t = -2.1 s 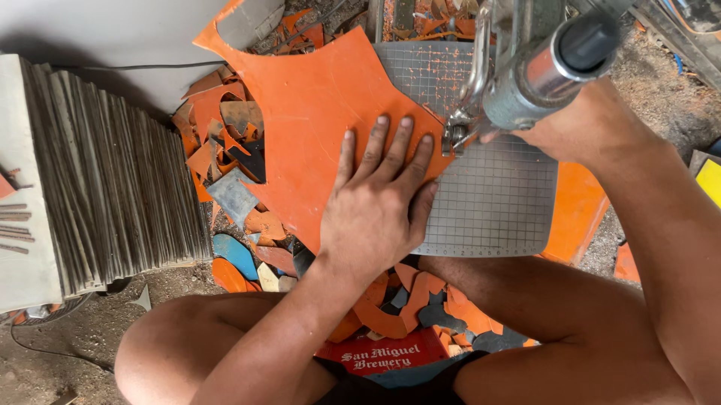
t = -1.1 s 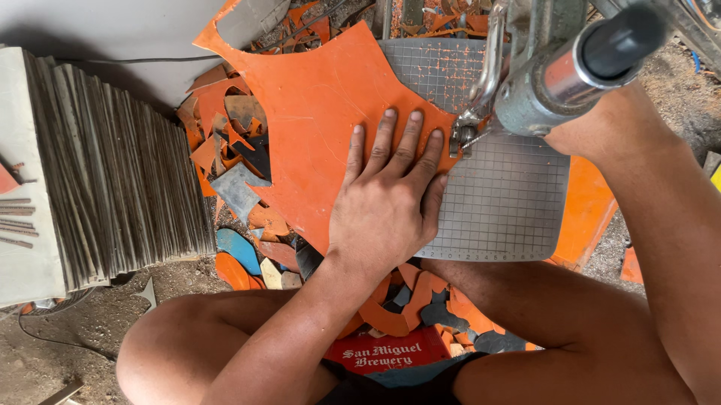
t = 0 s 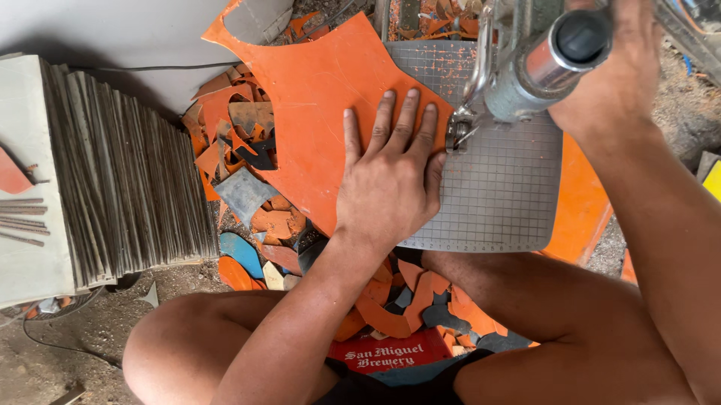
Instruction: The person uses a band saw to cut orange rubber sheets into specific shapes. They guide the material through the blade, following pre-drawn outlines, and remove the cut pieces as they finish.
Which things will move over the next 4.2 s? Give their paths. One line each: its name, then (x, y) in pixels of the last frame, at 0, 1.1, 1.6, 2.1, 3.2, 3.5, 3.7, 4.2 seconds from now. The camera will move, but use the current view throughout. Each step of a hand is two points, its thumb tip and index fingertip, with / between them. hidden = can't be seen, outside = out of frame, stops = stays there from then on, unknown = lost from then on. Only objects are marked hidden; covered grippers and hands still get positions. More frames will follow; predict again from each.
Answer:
large orange rubber sheet: (332, 107) (407, 265) (427, 278) (418, 264) (422, 248) stops
left hand: (436, 155)/(429, 110) (394, 244)/(388, 179) (426, 280)/(400, 204) (399, 368)/(406, 313) (372, 367)/(377, 308) stops
right hand: (562, 49)/(580, 15) (421, 259)/(454, 211) (448, 267)/(471, 215) (453, 270)/(476, 218) (448, 253)/(474, 210) (449, 254)/(476, 210) (450, 252)/(477, 209) (454, 250)/(481, 212)

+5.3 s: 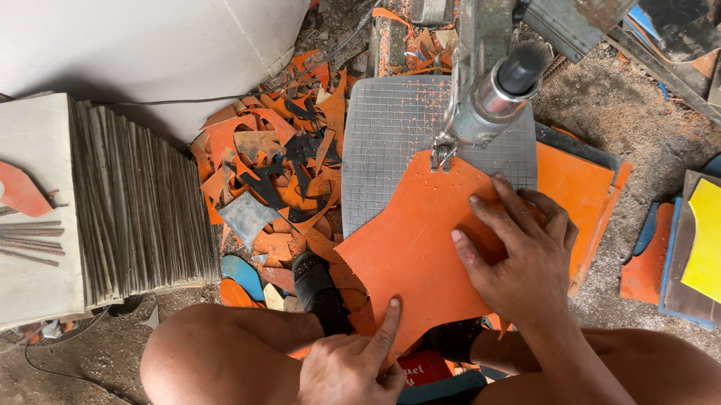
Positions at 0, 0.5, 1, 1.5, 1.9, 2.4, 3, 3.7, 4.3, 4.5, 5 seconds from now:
large orange rubber sheet: (426, 242) (426, 235) (428, 230) (432, 224) (436, 220) (440, 213) (453, 207) (471, 198) (469, 181) (469, 178) (468, 167)
left hand: (387, 365)/(391, 297) (384, 361)/(392, 292) (382, 353)/(390, 285) (385, 347)/(395, 279) (387, 338)/(395, 271) (401, 334)/(405, 266) (454, 332)/(438, 264) (373, 272)/(372, 233) (383, 240)/(384, 205) (383, 236)/(384, 199) (385, 226)/(386, 189)
right hand: (455, 240)/(475, 206) (457, 231)/(477, 200) (461, 224)/(480, 195) (462, 214)/(481, 187) (464, 206)/(483, 183) (468, 191)/(484, 169) (478, 165)/(483, 149) (416, 280)/(470, 214) (426, 267)/(468, 206) (425, 263)/(467, 203) (426, 249)/(464, 188)

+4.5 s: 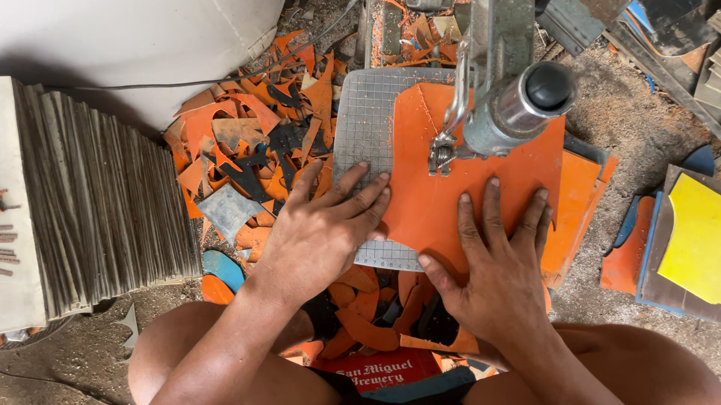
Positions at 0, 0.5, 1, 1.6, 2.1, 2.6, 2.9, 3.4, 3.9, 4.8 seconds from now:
large orange rubber sheet: (471, 177) (470, 166) (465, 160) (450, 133) (435, 103) (432, 93) (426, 91) (414, 82) (387, 84) (359, 113)
left hand: (382, 236)/(383, 198) (384, 226)/(385, 186) (392, 215)/(389, 175) (399, 202)/(393, 164) (409, 195)/(396, 162) (414, 195)/(394, 159) (418, 191)/(395, 158) (423, 182)/(399, 154) (414, 197)/(396, 169) (394, 206)/(398, 101)
right hand: (423, 263)/(466, 202) (424, 249)/(464, 186) (432, 237)/(463, 163) (443, 222)/(460, 150) (457, 210)/(464, 160) (461, 196)/(466, 126) (464, 184)/(482, 134) (471, 167)/(473, 146) (485, 141)/(484, 134) (480, 105)/(484, 81)

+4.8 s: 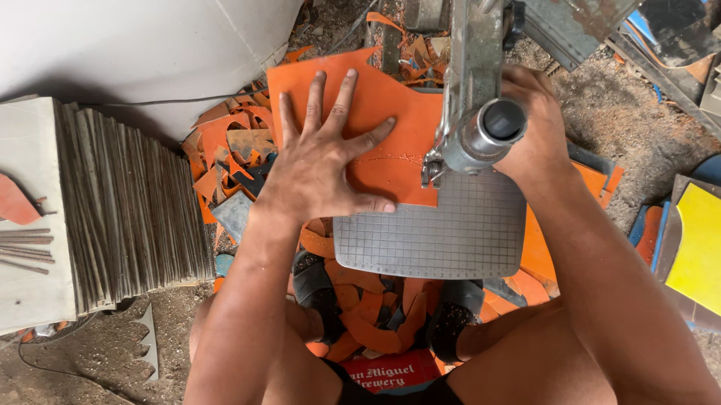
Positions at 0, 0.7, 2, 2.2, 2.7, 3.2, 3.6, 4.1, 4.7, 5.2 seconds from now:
large orange rubber sheet: (358, 133) (342, 160) (341, 142) (341, 138) (330, 125) (342, 102) (413, 92) (485, 156) (487, 206) (475, 197)
small curved orange rubber piece: hidden hidden hidden hidden (412, 149) (385, 180) hidden hidden hidden hidden
left hand: (391, 218)/(395, 122) (411, 222)/(394, 165) (417, 194)/(397, 153) (417, 189)/(397, 149) (395, 159)/(392, 131) (366, 150)/(375, 90) (388, 140)/(431, 100) (440, 243)/(434, 204) (391, 262)/(399, 250) (392, 246)/(389, 240)
right hand: (472, 124)/(474, 103) (449, 239)/(451, 202) (447, 207)/(449, 178) (448, 204)/(448, 173) (465, 191)/(476, 158) (371, 309)/(374, 222) (460, 268)/(467, 247) (466, 239)/(482, 181) (440, 263)/(457, 171) (429, 241)/(454, 161)

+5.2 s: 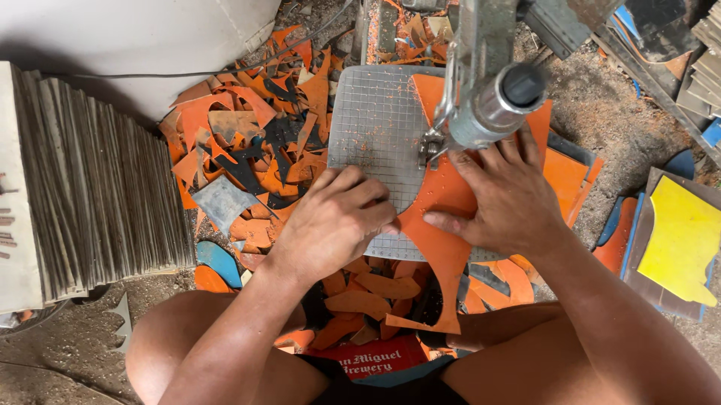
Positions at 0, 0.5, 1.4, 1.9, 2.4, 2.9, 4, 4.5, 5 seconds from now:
large orange rubber sheet: (473, 180) (468, 170) (469, 170) (469, 166) (471, 162) (471, 157) (481, 161) (481, 179) (479, 177)
left hand: (388, 229)/(385, 223) (387, 218)/(380, 211) (379, 229)/(383, 214) (381, 220)/(379, 209) (387, 216)/(378, 205) (392, 206)/(382, 194) (394, 179)/(388, 161) (456, 257)/(418, 220) (421, 246)/(409, 201)
right hand: (425, 225)/(451, 144) (443, 185)/(448, 141) (442, 195)/(454, 144) (445, 183)/(451, 134) (448, 176)/(450, 158) (449, 165)/(461, 162) (465, 159)/(460, 142) (461, 216)/(469, 135) (453, 229)/(484, 120)

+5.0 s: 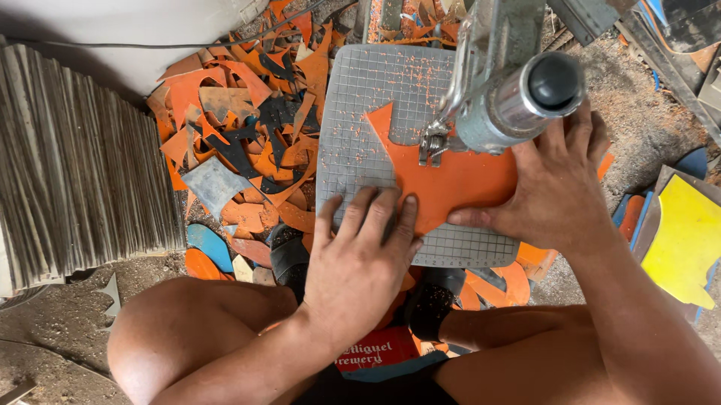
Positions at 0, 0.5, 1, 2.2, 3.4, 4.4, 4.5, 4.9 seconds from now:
large orange rubber sheet: (484, 174) (478, 176) (478, 172) (460, 203) (424, 218) (423, 211) (424, 208) (426, 199)
left hand: (417, 248)/(407, 199) (391, 224)/(389, 187) (384, 211)/(391, 178) (398, 219)/(388, 186) (411, 326)/(393, 233) (409, 306)/(396, 212) (411, 305)/(397, 210) (414, 297)/(400, 203)
right hand: (453, 228)/(493, 111) (435, 223)/(511, 135) (430, 210)/(517, 115) (493, 235)/(531, 165) (459, 317)/(456, 253) (454, 300)/(454, 232) (459, 298)/(458, 231) (463, 287)/(458, 221)

